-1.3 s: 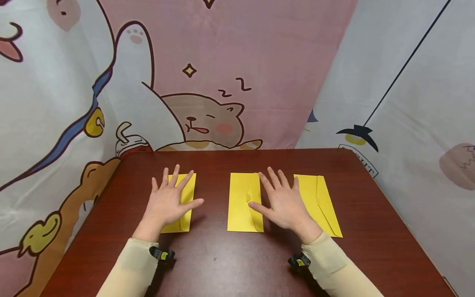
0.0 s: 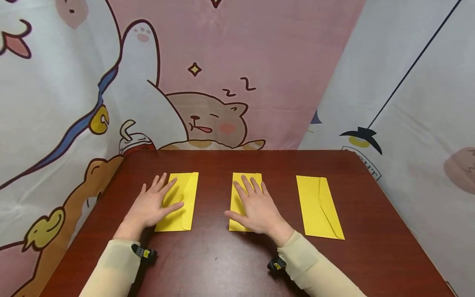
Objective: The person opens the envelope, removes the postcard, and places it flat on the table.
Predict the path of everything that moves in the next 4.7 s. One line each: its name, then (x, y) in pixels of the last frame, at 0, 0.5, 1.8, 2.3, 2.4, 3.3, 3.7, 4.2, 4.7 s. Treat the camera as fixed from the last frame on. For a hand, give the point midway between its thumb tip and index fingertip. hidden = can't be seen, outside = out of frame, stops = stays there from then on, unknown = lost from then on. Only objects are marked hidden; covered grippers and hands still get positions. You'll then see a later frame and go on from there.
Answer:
left hand: (183, 191) (180, 193) (177, 197) stops
right hand: (235, 197) (222, 198) (197, 207) (189, 210) (188, 211) (185, 212) (186, 212) (188, 209) (194, 206)

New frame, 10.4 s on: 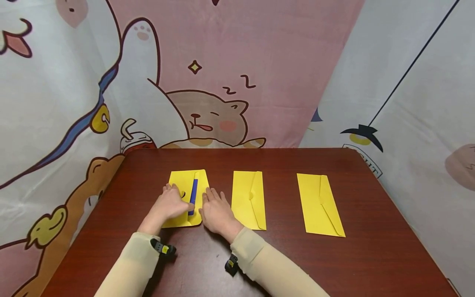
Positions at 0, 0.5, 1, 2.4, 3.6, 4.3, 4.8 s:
right hand: (207, 202) (200, 200) (201, 198) (203, 197) (213, 194) stops

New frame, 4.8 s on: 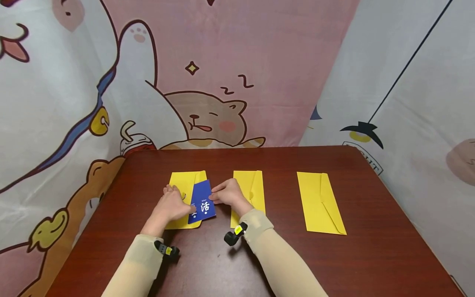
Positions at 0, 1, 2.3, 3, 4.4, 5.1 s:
blue postcard with white lettering: (201, 201) (213, 196) (215, 195) (216, 197) (215, 192) (215, 192)
right hand: (215, 196) (230, 191) (232, 193) (235, 192) (261, 194) (261, 199)

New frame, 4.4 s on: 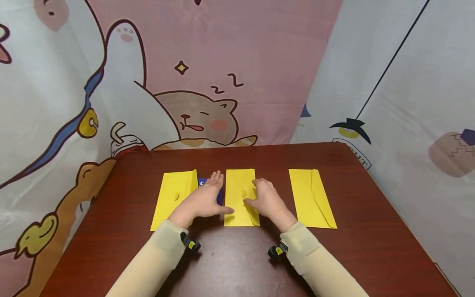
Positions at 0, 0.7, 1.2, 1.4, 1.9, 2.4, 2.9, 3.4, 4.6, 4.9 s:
left hand: (233, 192) (243, 198) stops
right hand: (254, 192) (253, 196) (254, 196) (255, 195) (264, 188) (271, 189) (269, 189) (268, 190) stops

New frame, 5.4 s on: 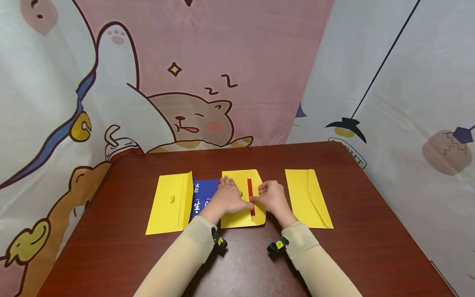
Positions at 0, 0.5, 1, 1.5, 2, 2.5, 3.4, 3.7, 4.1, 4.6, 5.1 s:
red postcard with white lettering: (251, 196) (251, 197) (251, 196) (251, 196) (253, 197) (256, 197) (260, 196) (260, 197) (262, 196) (264, 194) (273, 191)
right hand: (259, 196) (260, 196) (261, 196) (260, 196) (264, 198) (266, 195) (270, 193) (271, 192) (275, 192) (280, 190) (290, 188)

